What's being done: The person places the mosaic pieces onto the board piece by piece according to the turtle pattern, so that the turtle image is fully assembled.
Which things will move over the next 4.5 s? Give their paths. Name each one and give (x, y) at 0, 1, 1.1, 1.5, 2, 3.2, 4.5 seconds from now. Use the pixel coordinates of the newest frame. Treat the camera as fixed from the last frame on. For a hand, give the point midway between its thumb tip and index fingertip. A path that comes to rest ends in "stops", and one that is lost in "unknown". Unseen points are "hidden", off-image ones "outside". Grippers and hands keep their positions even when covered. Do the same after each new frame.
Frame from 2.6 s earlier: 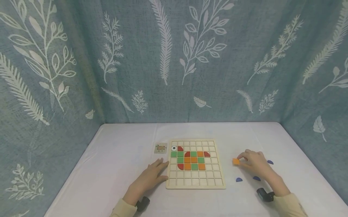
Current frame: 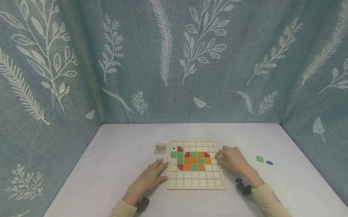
green square tile: (260, 159) (260, 159) (260, 159) (260, 159) (260, 158) (248, 158) (219, 161)
right hand: (208, 157) (227, 156) (230, 156) (240, 155) (249, 156) (241, 157) (212, 160)

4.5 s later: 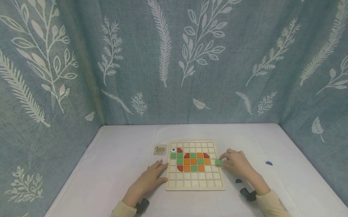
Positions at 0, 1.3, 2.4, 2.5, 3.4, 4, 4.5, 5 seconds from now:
green square tile: (219, 162) (208, 168) stops
blue semicircle tile: (269, 163) (269, 163) (269, 163) (269, 163) (269, 163) (269, 163) (266, 162) (255, 160)
right hand: (212, 161) (202, 166) (226, 159) (228, 159) (252, 162) (260, 162) (258, 161) (246, 159)

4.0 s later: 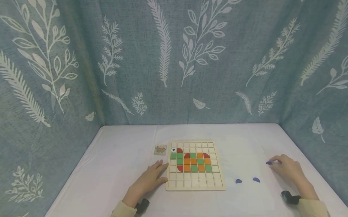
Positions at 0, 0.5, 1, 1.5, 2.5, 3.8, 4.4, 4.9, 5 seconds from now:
blue semicircle tile: (269, 163) (267, 162) (255, 160) (241, 159) (222, 160) (214, 160) stops
right hand: (261, 162) (258, 161) (246, 159) (233, 158) (213, 159) (207, 160) (212, 161) (219, 165) (221, 166)

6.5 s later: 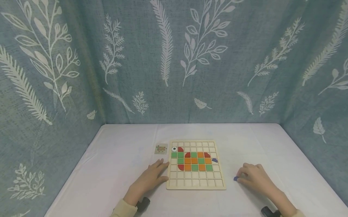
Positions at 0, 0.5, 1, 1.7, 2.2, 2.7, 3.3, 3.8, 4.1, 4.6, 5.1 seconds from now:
blue semicircle tile: (236, 178) (226, 175) (215, 174) (201, 174) (192, 175) (188, 176) stops
right hand: (227, 176) (219, 173) (207, 173) (193, 172) (185, 173) (181, 173) (180, 174) (186, 173) (194, 171) (208, 169) (225, 171)

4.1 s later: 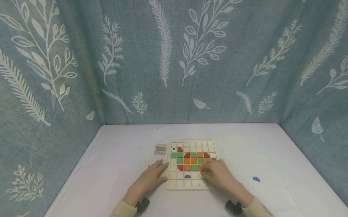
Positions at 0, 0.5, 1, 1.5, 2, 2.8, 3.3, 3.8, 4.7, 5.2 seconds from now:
blue semicircle tile: (256, 179) (256, 179) (256, 179) (256, 179) (256, 179) (256, 179) (254, 178) (243, 175) (220, 171) (210, 171)
right hand: (193, 171) (208, 170) (225, 171) (239, 173) (245, 177) (247, 177) (244, 177) (234, 173) (212, 169) (202, 169)

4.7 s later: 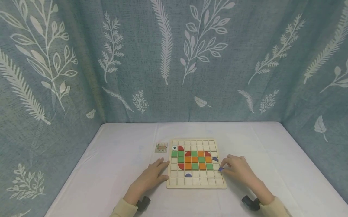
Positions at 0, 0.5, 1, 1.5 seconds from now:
blue semicircle tile: (221, 169) (211, 170) (204, 172) hidden
right hand: (213, 168) (203, 168) (196, 171) unknown

